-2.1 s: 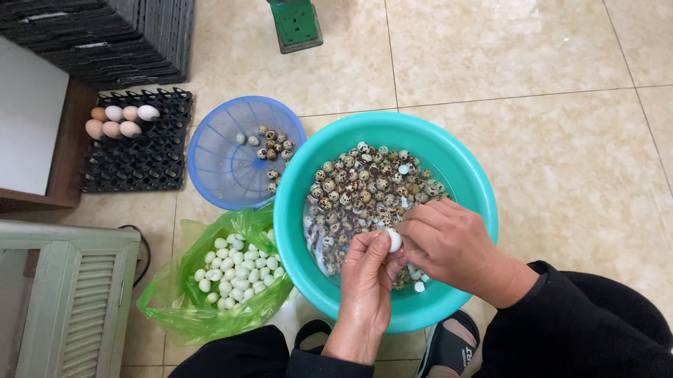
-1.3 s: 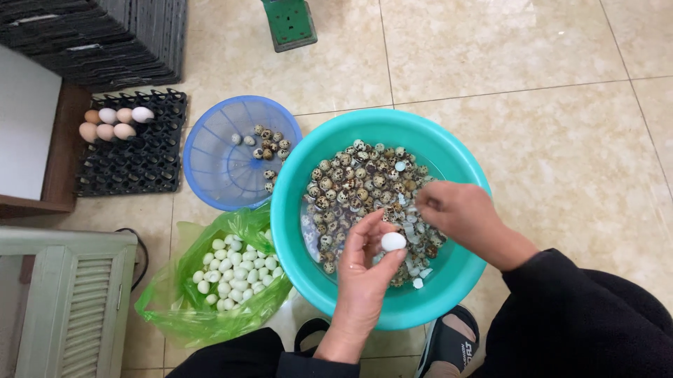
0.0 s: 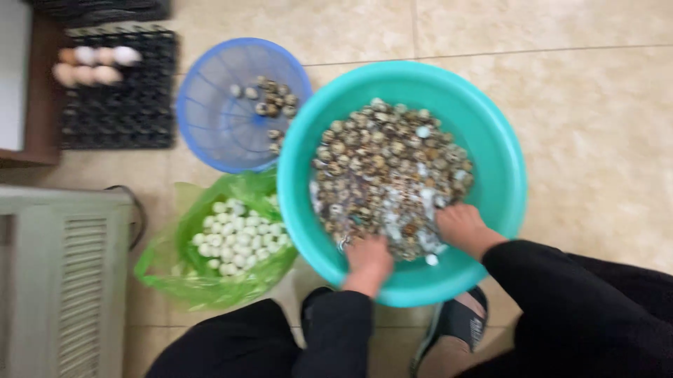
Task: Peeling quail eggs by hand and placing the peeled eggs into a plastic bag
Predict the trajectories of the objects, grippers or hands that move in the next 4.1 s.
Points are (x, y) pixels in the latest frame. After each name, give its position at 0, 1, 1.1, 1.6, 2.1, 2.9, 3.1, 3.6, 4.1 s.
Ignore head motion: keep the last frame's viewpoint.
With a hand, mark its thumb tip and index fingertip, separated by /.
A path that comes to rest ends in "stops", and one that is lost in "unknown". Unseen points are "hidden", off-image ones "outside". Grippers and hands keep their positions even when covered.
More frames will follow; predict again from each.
quail egg: hidden (424, 207) (424, 208) (417, 221) (428, 219) (430, 220) (430, 222) stops
left hand: (382, 249)/(381, 247) (439, 224)/(427, 202) (433, 224)/(427, 199) (432, 236)/(425, 212) (443, 239)/(432, 202) (443, 233)/(425, 202) (446, 233)/(425, 205) (446, 236)/(427, 209) (444, 237)/(431, 207)
right hand: (446, 219)/(447, 226) (443, 212)/(444, 206) (445, 212)/(447, 207) (431, 223)/(449, 221) (449, 208)/(463, 207) (451, 217)/(449, 215) (452, 217)/(452, 219) (460, 213)/(460, 219) (459, 219)/(462, 221)

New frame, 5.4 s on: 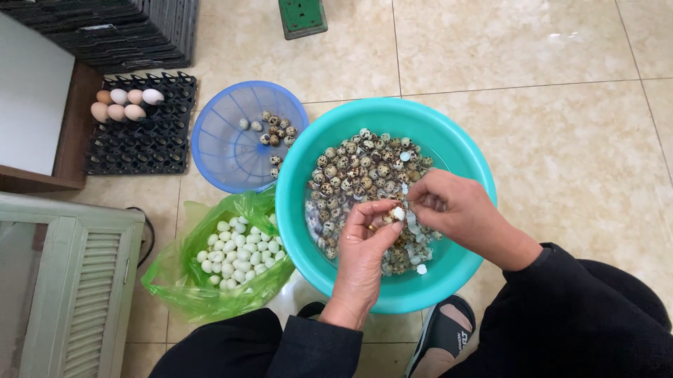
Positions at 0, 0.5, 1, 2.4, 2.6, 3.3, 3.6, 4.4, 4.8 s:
left hand: (401, 225)/(388, 204) (407, 231)/(380, 189) (413, 233)/(384, 190) (386, 217)/(388, 198) (391, 222)/(390, 202) (396, 224)/(393, 205) (397, 226)/(394, 206) (400, 226)/(396, 205) (396, 224)/(398, 203)

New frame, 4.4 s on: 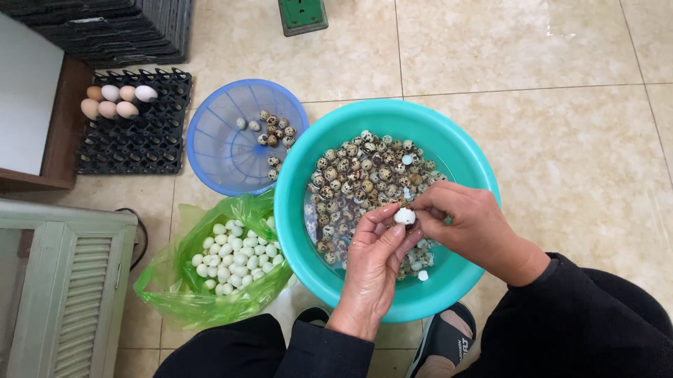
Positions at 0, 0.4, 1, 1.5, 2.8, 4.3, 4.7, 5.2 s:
left hand: (400, 229)/(396, 207) (396, 227)/(398, 205) (385, 218)/(401, 205) (390, 221)/(401, 209) (394, 226)/(393, 207) (404, 231)/(403, 218) stops
right hand: (424, 219)/(418, 211) (429, 219)/(420, 212) (428, 221)/(418, 208) (426, 223)/(418, 209) (427, 220)/(419, 213) (428, 228)/(423, 223) stops

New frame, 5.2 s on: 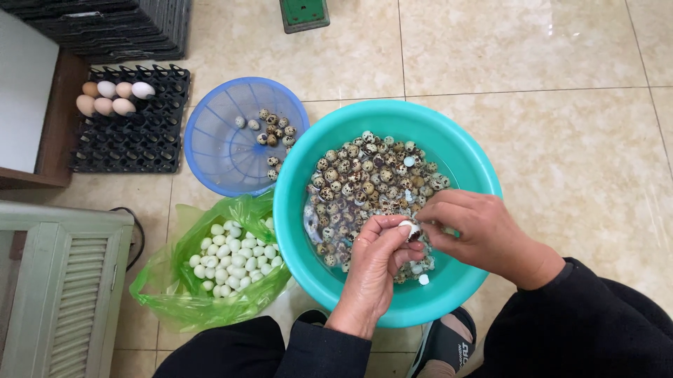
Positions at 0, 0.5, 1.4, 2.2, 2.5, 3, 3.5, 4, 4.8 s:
left hand: (403, 229)/(405, 222) (407, 231)/(408, 223) (415, 238)/(411, 215) (420, 246)/(409, 210) (412, 232)/(402, 206) (416, 235)/(414, 212) (419, 238)/(419, 208) (414, 234)/(416, 209) (416, 241)/(396, 191)
right hand: (430, 228)/(423, 221) (430, 230)/(426, 226) (444, 215)/(438, 213) (429, 227)/(427, 226) (433, 225)/(431, 221) (438, 221)/(433, 219) (443, 211)/(437, 206) (446, 206)/(441, 205) (426, 230)/(425, 223)

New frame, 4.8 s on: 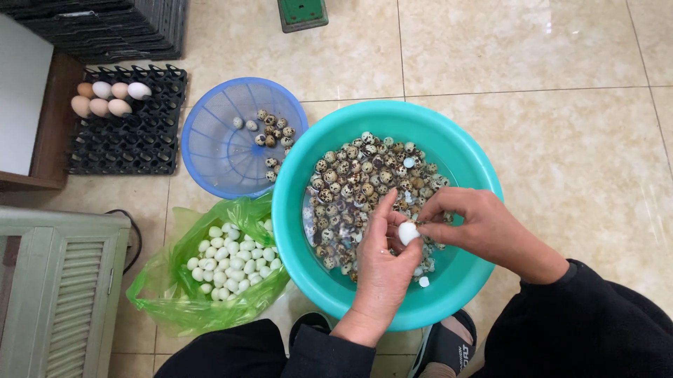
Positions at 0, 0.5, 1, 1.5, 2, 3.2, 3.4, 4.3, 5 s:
quail egg: (408, 233) (409, 233) (410, 231) (409, 231) (404, 229) (384, 229) (375, 231) hidden (435, 200)
left hand: (416, 243)/(396, 193) (419, 246)/(398, 195) (417, 246)/(387, 191) (410, 243)/(391, 197) (406, 241)/(386, 198) (384, 232)/(386, 209) (366, 228)/(379, 214) (383, 273)/(379, 277) (352, 237)/(346, 228)
right hand: (427, 233)/(425, 226) (427, 233)/(425, 226) (436, 226)/(428, 223) (442, 232)/(435, 227) (441, 232)/(435, 226) (434, 229)/(432, 225) (440, 221)/(453, 226) (434, 242)/(433, 239) (433, 209)/(422, 193)

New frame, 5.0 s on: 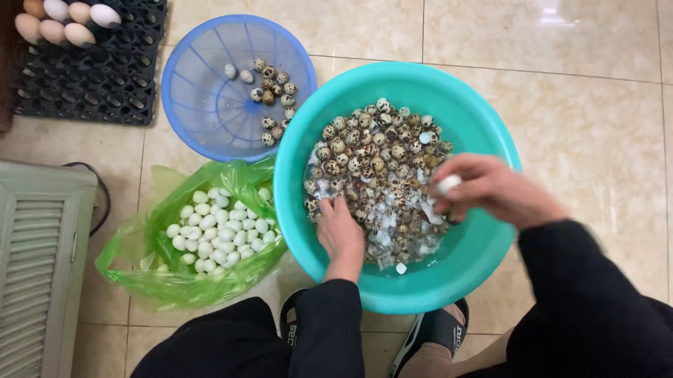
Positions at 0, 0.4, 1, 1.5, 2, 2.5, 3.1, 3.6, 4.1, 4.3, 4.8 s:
quail egg: (449, 185) (448, 168) (257, 231) hidden hidden hidden hidden hidden hidden hidden hidden
speckled quail egg: hidden hidden hidden (342, 204) (362, 208) (444, 210) (442, 223) (453, 222) (440, 220) (441, 222) (451, 215)
left hand: (348, 217)/(342, 206) (338, 215)/(337, 210) (355, 222)/(350, 219) (350, 200)/(343, 197) (354, 198)/(349, 201) (440, 211)/(436, 198) (445, 224)/(435, 213) (452, 230)/(444, 206) (454, 233)/(432, 200) (458, 234)/(434, 198) (456, 227)/(445, 199)
right hand: (447, 194)/(435, 176) (448, 178)/(436, 163) (270, 249)/(249, 228) (376, 212)/(372, 212) (365, 218)/(369, 204) (465, 222)/(460, 214) (455, 226)/(458, 222) (477, 205)/(474, 198) (463, 226)/(459, 220) (461, 225)/(458, 220) (471, 224)/(469, 223)

